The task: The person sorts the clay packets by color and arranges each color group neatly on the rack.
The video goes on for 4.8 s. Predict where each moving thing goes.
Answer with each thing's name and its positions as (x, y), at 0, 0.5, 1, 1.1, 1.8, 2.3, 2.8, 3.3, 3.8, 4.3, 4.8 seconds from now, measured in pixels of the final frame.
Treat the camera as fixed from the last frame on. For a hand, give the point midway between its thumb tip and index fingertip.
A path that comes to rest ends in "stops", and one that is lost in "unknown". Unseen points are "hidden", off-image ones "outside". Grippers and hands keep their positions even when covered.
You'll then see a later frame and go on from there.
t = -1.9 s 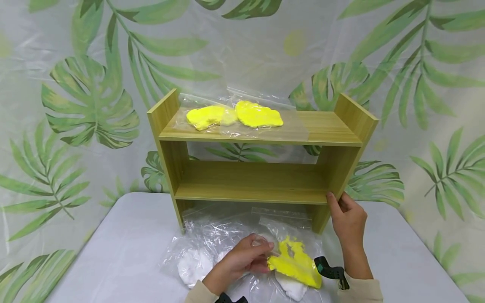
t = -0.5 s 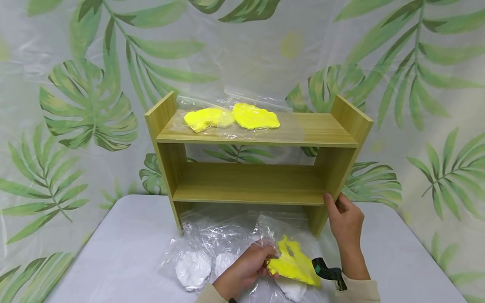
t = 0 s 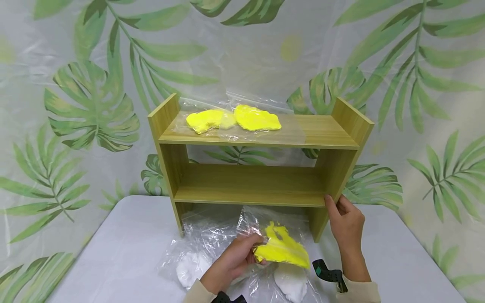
yellow clay in clear zip bag: (282, 248) (282, 246) (287, 251) (287, 250) (290, 235) (286, 203) (285, 155) (293, 111) (310, 110) (312, 119) (311, 125)
left hand: (271, 241) (267, 239) (272, 243) (272, 242) (269, 224) (267, 192) (276, 146) (292, 102) (306, 103) (298, 111) (293, 109)

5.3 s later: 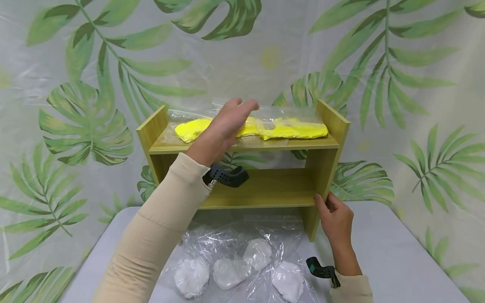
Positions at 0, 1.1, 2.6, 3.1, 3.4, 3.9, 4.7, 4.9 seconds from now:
left hand: (253, 103) (208, 133) (160, 216) (149, 218) (152, 222) (164, 251) (179, 266) (182, 267)

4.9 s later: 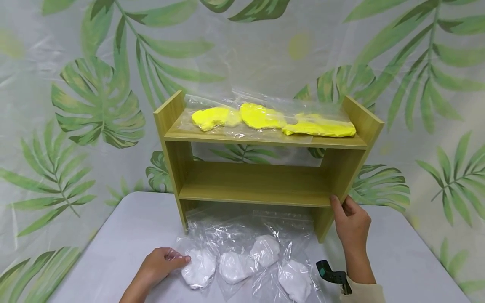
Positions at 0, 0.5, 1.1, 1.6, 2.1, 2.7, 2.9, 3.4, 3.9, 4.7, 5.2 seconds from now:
round white clay in clear bag: (199, 268) (200, 269) (201, 271) (199, 268) (197, 263) (195, 259) (194, 260) (195, 265) (201, 266) (218, 227) (219, 200)
left hand: (189, 259) (192, 264) (193, 268) (194, 261) (195, 252) (191, 246) (189, 247) (188, 249) (192, 252) (209, 223) (210, 201)

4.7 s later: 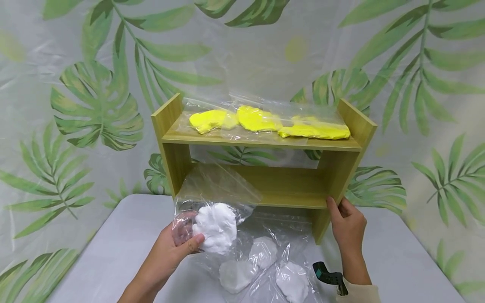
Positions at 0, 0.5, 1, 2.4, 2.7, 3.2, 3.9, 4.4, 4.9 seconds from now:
round white clay in clear bag: (214, 228) (216, 201) (215, 188) (211, 180) stops
left hand: (206, 225) (207, 203) (210, 189) (204, 188) (198, 191) (196, 210) (206, 247) (210, 270) (219, 273)

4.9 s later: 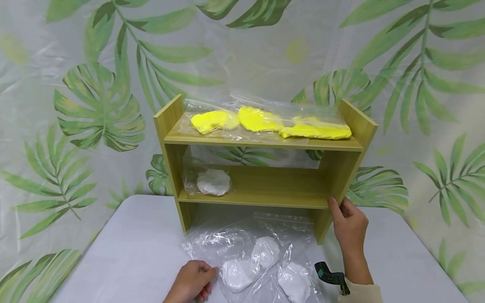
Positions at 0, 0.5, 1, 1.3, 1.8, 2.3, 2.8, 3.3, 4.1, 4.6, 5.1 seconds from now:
oblong white clay in clear bag: (239, 274) (239, 274) (236, 270) (229, 266) (231, 270) (221, 265) (221, 260) (224, 262) (220, 264) (223, 256) (228, 261)
left hand: (221, 273) (217, 273) (216, 264) (211, 253) (218, 258) (209, 246) (217, 249) (222, 256) (221, 248) (222, 238) (227, 240)

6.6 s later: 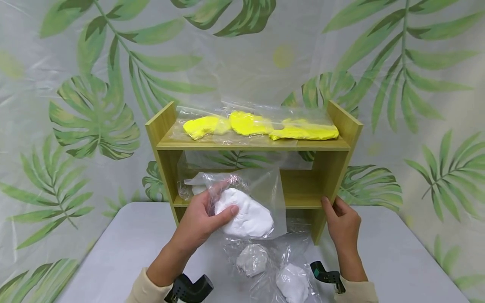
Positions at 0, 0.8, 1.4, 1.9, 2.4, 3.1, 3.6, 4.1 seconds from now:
oblong white clay in clear bag: (243, 215) (246, 187) (235, 179) (233, 180) (239, 186) (242, 187) stops
left hand: (239, 194) (243, 168) (231, 168) (230, 176) (235, 181) (233, 177) (233, 195) (231, 218)

